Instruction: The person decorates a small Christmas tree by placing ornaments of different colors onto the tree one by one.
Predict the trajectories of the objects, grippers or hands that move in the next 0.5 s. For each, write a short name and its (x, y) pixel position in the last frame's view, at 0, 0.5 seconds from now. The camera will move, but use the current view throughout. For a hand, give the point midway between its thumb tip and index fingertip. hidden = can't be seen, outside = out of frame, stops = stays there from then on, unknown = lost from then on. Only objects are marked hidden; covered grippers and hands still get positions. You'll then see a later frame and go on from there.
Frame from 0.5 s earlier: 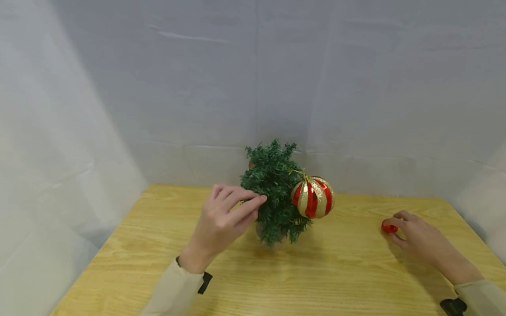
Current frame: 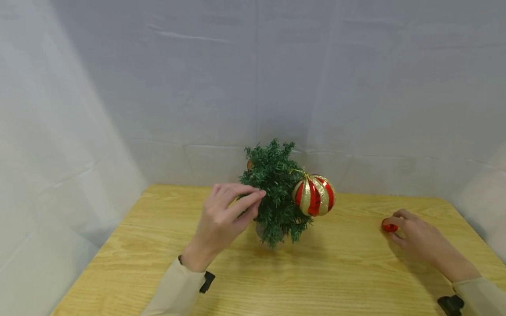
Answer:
shiny bright red ball ornament: (389, 226) (395, 240)

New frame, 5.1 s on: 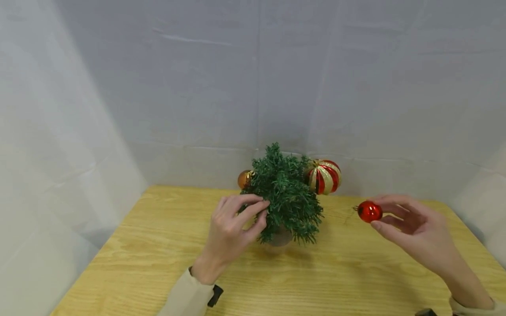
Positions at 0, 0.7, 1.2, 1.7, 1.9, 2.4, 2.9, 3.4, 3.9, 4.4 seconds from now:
shiny bright red ball ornament: (369, 212) (352, 212) (337, 215) (327, 220) (324, 222) (320, 225) (319, 226) (325, 226) (327, 236) (324, 235)
left hand: (260, 205) (260, 206) (260, 205) (279, 216) (285, 217) (292, 222) (293, 222) (285, 220) stops
right hand: (364, 215) (349, 215) (335, 217) (323, 221) (321, 223) (317, 226) (316, 227) (317, 226) (302, 232) (295, 228)

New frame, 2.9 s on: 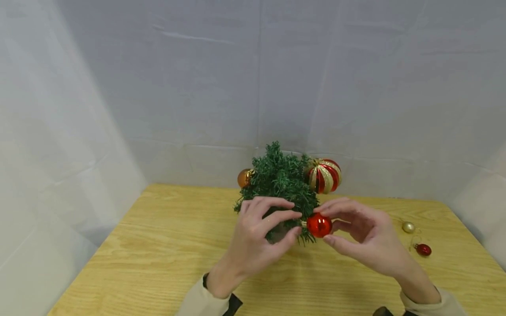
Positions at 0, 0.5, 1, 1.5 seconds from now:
shiny bright red ball ornament: (319, 225) (325, 225) (327, 235) (324, 234)
left hand: (293, 221) (285, 219) stops
right hand: (316, 226) (316, 225) (302, 231) (295, 227)

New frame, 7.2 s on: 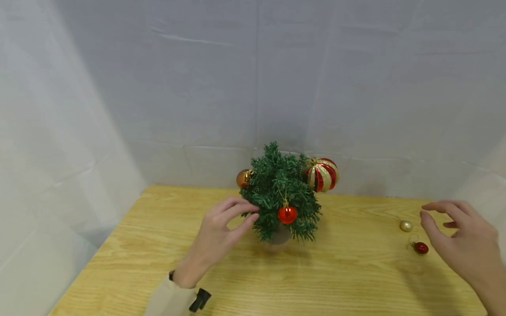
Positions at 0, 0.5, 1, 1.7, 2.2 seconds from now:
small dark red ball ornament: (421, 248) (421, 248) (421, 248) (390, 304) outside
right hand: (411, 210) (416, 222) (421, 256) (421, 315) outside

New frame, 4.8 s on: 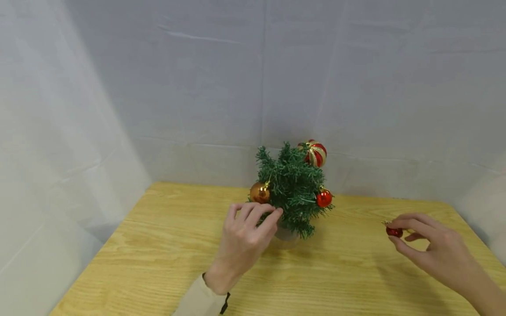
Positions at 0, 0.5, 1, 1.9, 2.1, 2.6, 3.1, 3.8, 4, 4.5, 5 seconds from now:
small dark red ball ornament: (395, 231) (379, 233) (367, 233) (335, 235) (330, 237) (331, 239) (337, 252) (287, 232) (304, 251) (296, 235) (297, 236)
left hand: (271, 211) (271, 211) (273, 213) (297, 232) (300, 234) (296, 230) (291, 229) (287, 225) (286, 222) (282, 214) (282, 213)
right hand: (379, 235) (366, 238) (354, 238) (326, 240) (321, 240) (319, 242) (307, 240) (299, 228) (300, 225) (297, 216) (299, 212)

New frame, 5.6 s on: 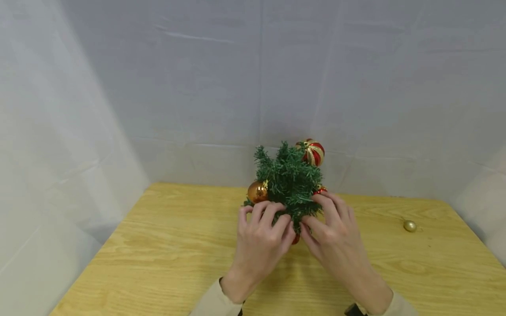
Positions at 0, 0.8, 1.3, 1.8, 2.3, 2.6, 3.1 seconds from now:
left hand: (281, 219) (269, 208) (263, 191) (265, 197) (266, 198) (264, 197) (262, 196)
right hand: (295, 222) (299, 225) (336, 213) (376, 210) (413, 218) (422, 227) (413, 251)

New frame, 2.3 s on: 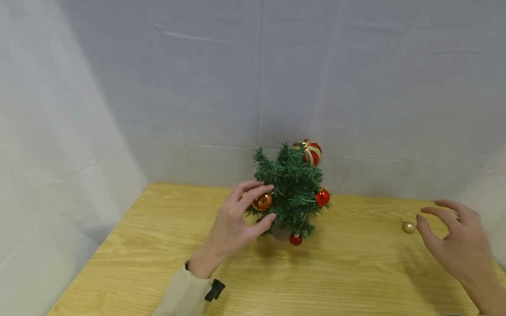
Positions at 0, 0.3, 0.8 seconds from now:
right hand: (410, 213) (417, 222) (410, 245)

